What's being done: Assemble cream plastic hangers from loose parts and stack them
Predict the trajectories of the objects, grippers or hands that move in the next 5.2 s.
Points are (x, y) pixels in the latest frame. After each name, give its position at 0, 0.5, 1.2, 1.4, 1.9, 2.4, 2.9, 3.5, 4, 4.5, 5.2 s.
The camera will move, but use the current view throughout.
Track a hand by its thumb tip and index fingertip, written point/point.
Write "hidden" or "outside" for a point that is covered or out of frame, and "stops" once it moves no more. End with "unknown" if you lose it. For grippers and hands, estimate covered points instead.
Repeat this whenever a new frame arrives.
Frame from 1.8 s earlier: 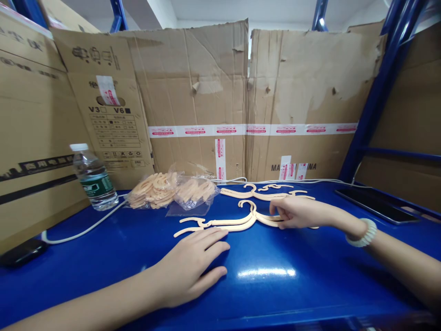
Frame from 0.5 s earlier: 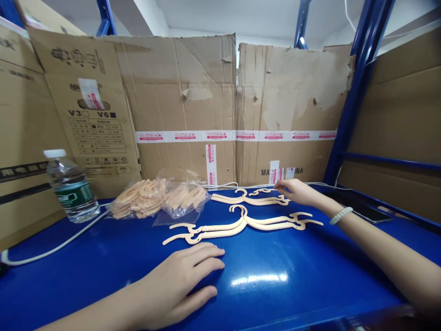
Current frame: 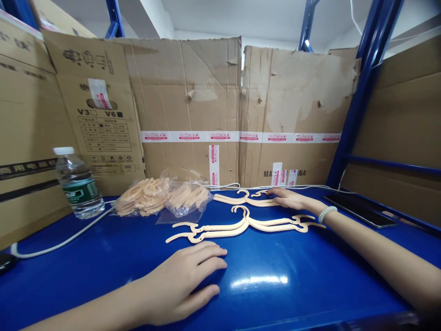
cream plastic hanger body: (247, 200) (247, 200) (247, 200) (247, 200) (247, 200) (247, 200) (247, 201) (252, 189) (258, 202) (260, 209) (253, 223)
cream hanger end hook piece: (271, 191) (270, 192) (270, 183) (259, 187) (232, 222) (203, 227) (194, 224) (184, 222) (181, 229) (183, 228) (179, 228)
left hand: (214, 289)/(229, 272) (214, 289)/(229, 274) (215, 288)/(230, 275) (216, 291)/(234, 275) (218, 290)/(227, 226) (211, 241)/(209, 232) (210, 237)/(191, 228) (205, 230)/(198, 221) (209, 235)/(203, 234) (207, 234)/(200, 236) (204, 232)/(196, 234)
right hand: (273, 199)/(266, 195) (268, 198)/(266, 196) (273, 190)/(264, 189) (262, 193)/(251, 192) (246, 249)/(226, 227) (251, 225)/(238, 217) (267, 201)/(263, 201) (266, 201)/(271, 199) (272, 214)/(273, 212) (273, 219)/(270, 213) (265, 221)/(267, 219)

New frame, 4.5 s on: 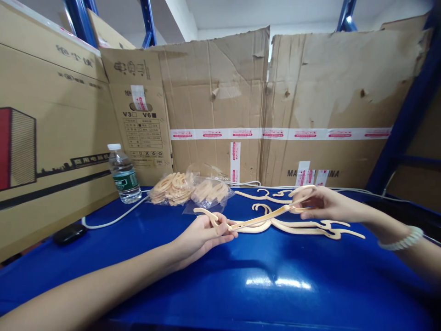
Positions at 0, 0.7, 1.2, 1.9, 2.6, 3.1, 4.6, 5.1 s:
cream plastic hanger body: (287, 208) (280, 220) (271, 221) (267, 188) (268, 234) (269, 228) (269, 221) (269, 221)
cream hanger end hook piece: (212, 218) (208, 217) (201, 212) (199, 203) (210, 226) (214, 223) stops
left hand: (233, 226)/(225, 227) (229, 223)/(221, 225) (226, 221)/(214, 221) (219, 206)/(214, 209) (245, 281)/(257, 269) (244, 278)/(257, 264) (240, 274)/(254, 258) (240, 275)/(254, 258)
right hand: (301, 219)/(296, 213) (293, 221)/(293, 219) (289, 224)/(284, 225) (289, 208)/(277, 198) (299, 244)/(297, 242) (299, 239)/(301, 236) unknown

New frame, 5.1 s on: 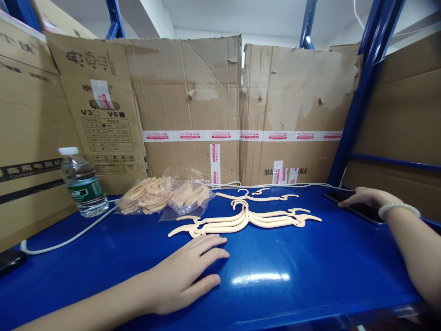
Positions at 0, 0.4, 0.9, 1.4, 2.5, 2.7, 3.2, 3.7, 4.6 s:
cream hanger end hook piece: (260, 190) (260, 190) (260, 190) (260, 192) (261, 193) (260, 193) (260, 194) (257, 198) (226, 209)
left hand: (218, 279)/(232, 259) (218, 278)/(232, 259) (218, 279)/(232, 261) (219, 279)/(233, 260) (220, 278)/(232, 260) (221, 278)/(233, 263) (221, 280)/(235, 266) (222, 279)/(235, 266) (224, 284)/(236, 234)

